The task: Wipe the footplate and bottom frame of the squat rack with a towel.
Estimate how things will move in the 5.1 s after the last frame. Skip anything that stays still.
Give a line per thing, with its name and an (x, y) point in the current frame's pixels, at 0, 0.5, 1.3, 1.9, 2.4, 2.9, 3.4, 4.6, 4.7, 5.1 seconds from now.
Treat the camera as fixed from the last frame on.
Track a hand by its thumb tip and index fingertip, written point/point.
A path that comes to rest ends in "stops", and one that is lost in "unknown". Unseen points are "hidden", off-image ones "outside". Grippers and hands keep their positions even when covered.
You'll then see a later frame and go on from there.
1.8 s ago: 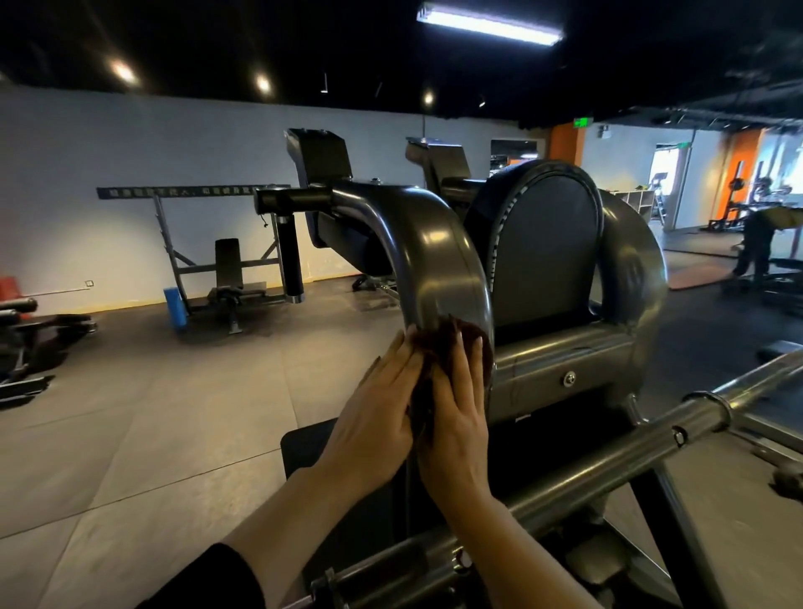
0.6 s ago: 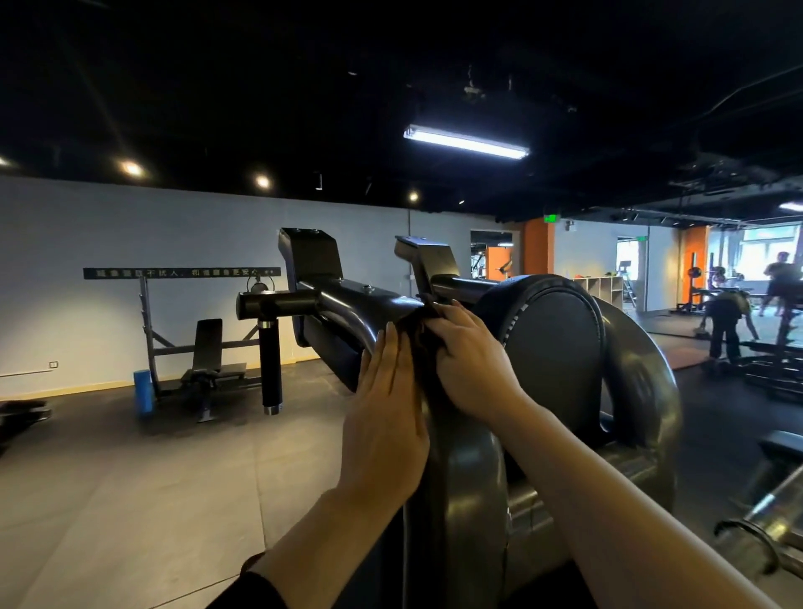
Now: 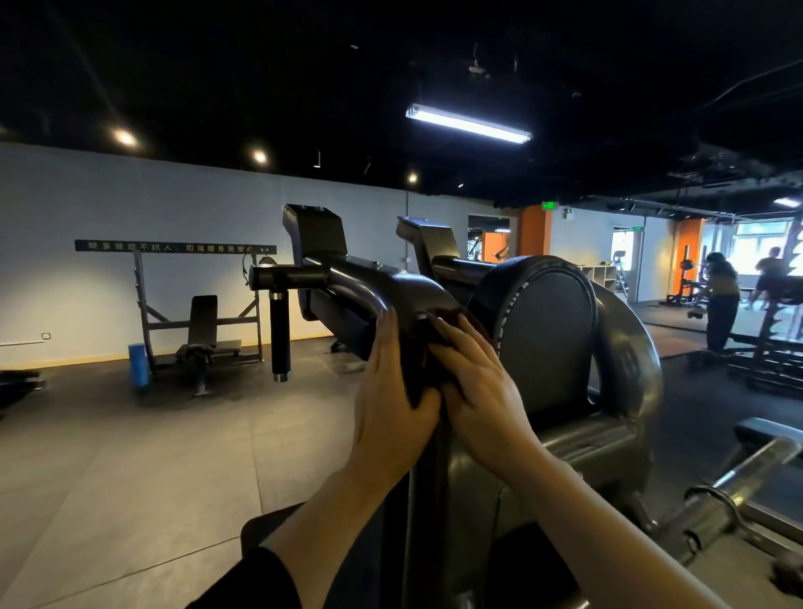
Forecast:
dark reddish-brown towel: (433, 337) (400, 272) (514, 447) (571, 417) (584, 433) (617, 473) (535, 512) (508, 573) outside (574, 578)
left hand: (434, 373)/(406, 303) (451, 388)/(390, 316) (491, 545)/(496, 479) (516, 505)/(519, 458) (503, 527)/(508, 455) (503, 532)/(510, 456) (478, 543)/(482, 467) (475, 584)/(486, 507) outside/(496, 567) outside/(492, 607)
right hand: (433, 367)/(411, 334) (397, 281)/(390, 282) (485, 503)/(496, 450) (559, 452)/(556, 415) (564, 464)/(562, 433) (590, 491)/(608, 458) (494, 562)/(503, 502) outside/(476, 589) outside outside/(563, 585)

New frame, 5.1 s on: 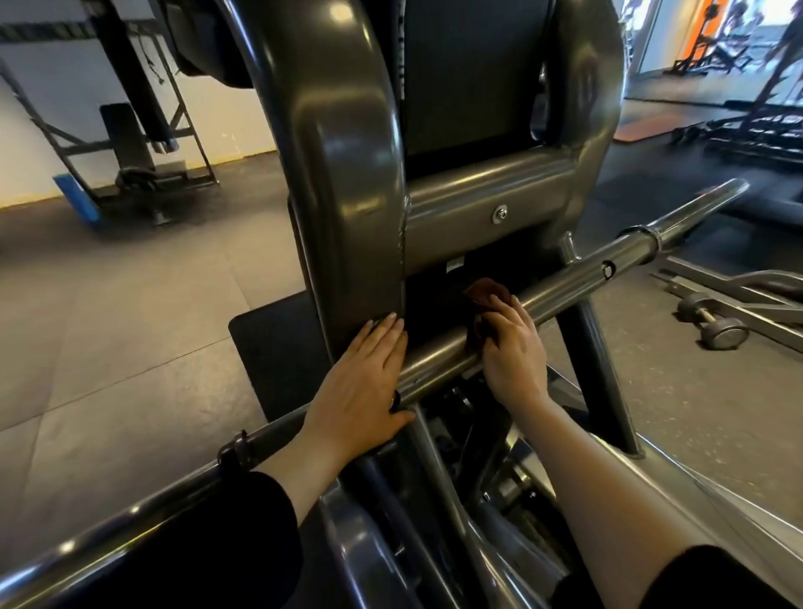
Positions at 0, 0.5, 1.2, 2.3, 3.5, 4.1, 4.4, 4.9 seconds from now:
dark reddish-brown towel: (484, 301) (461, 318) (497, 297) (556, 278) (548, 424) (541, 417) (526, 441) (548, 404)
left hand: (417, 416)/(405, 330) (417, 413)/(405, 333) (493, 358)/(482, 295) (496, 359)/(485, 280) (512, 420)/(535, 380) (529, 400)/(534, 366) stops
right hand: (486, 326)/(475, 309) (467, 347)/(451, 325) (494, 307)/(485, 295) (538, 300)/(548, 273) (519, 434)/(532, 409) (526, 419)/(529, 414) (514, 438)/(515, 432) (540, 410)/(529, 397)

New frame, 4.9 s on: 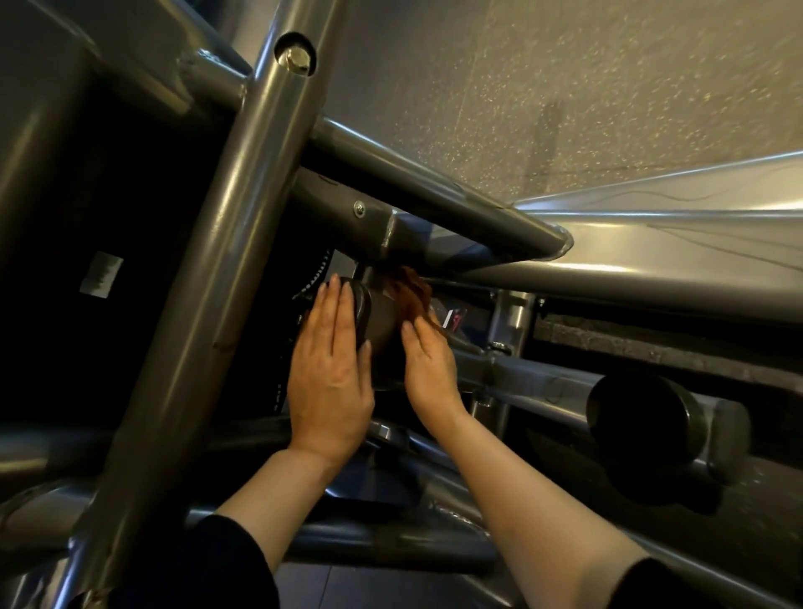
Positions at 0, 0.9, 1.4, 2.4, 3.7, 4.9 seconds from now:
dark reddish-brown towel: (410, 296) (433, 320) (444, 314) (483, 351) (469, 330) (417, 393)
left hand: (362, 336)/(339, 285) (392, 338)/(403, 294) (392, 342)/(403, 314) (441, 380)/(456, 348) (427, 366)/(434, 353) (399, 454)/(403, 390)
right hand: (401, 317)/(386, 306) (404, 361)/(412, 326) (426, 346)/(423, 324) (463, 371)/(459, 351) (472, 330)/(463, 332) (401, 404)/(381, 391)

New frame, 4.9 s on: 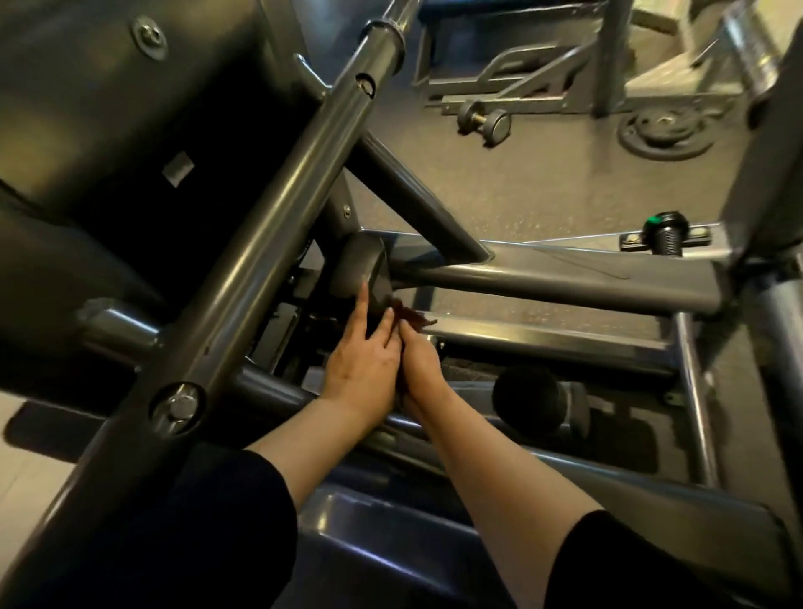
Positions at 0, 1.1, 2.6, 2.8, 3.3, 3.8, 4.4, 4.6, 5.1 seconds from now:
dark reddish-brown towel: (412, 316) (481, 372) (434, 391) (476, 384) (471, 383) (438, 382) (473, 389) (490, 373) (537, 355)
left hand: (396, 361)/(404, 310) (483, 396)/(486, 372) (440, 411)/(437, 382) (488, 406)/(486, 373) (480, 404)/(484, 373) (438, 397)/(444, 373) (477, 401)/(479, 383) (484, 383)/(488, 364) (537, 368)/(535, 331)
right hand: (399, 323)/(379, 319) (502, 389)/(511, 361) (506, 391)/(518, 371) (504, 391)/(518, 371) (504, 400)/(516, 372) (505, 399)/(516, 371) (500, 391)/(510, 366) (501, 387)/(509, 360) (535, 367)/(523, 353)

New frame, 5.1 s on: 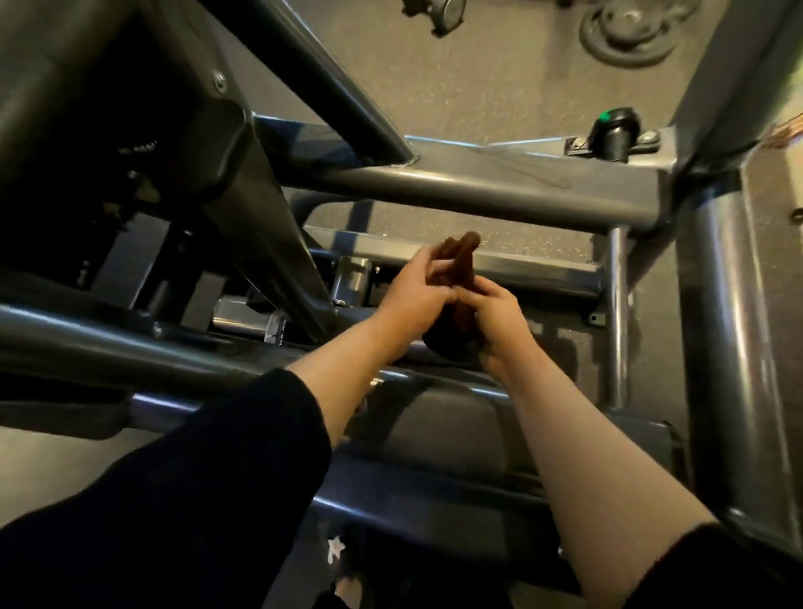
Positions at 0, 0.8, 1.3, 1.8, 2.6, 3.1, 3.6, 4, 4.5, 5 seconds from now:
dark reddish-brown towel: (458, 276) (405, 404) (369, 374) (328, 357) (220, 347) (308, 351) (540, 402) (310, 448) (219, 405) (216, 425)
left hand: (455, 291)/(457, 248) (332, 438)/(351, 366) (307, 440)/(332, 371) (222, 438)/(214, 344) (273, 393)/(203, 332) (300, 406)/(289, 365) (402, 483)/(395, 405) (320, 471)/(347, 462) (256, 415)/(273, 396) (227, 448)/(215, 421)
right hand: (455, 290)/(444, 275) (396, 459)/(408, 398) (368, 385)/(380, 346) (330, 374)/(323, 345) (235, 352)/(207, 338) (326, 365)/(328, 356) (526, 425)/(553, 394) (319, 503)/(303, 479) (236, 385)/(225, 373) (238, 436)/(248, 359)

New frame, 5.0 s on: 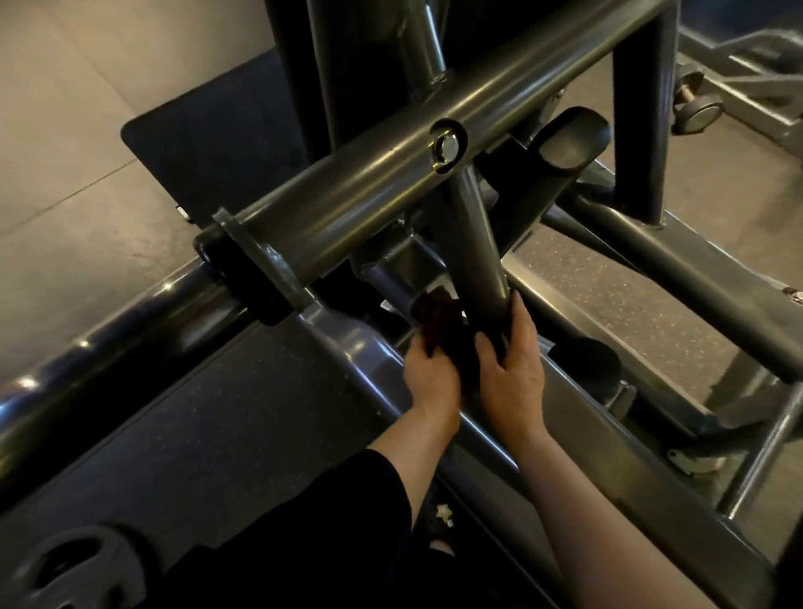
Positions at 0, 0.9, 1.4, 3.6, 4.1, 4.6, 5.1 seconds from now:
dark reddish-brown towel: (440, 320) (509, 322) (470, 290) hidden hidden (505, 24) (514, 364)
left hand: (442, 340)/(436, 318) (520, 345)/(538, 334) (450, 305)/(454, 263) unknown
right hand: (477, 336)/(514, 292) (522, 352)/(527, 325) (484, 311)/(491, 277) unknown

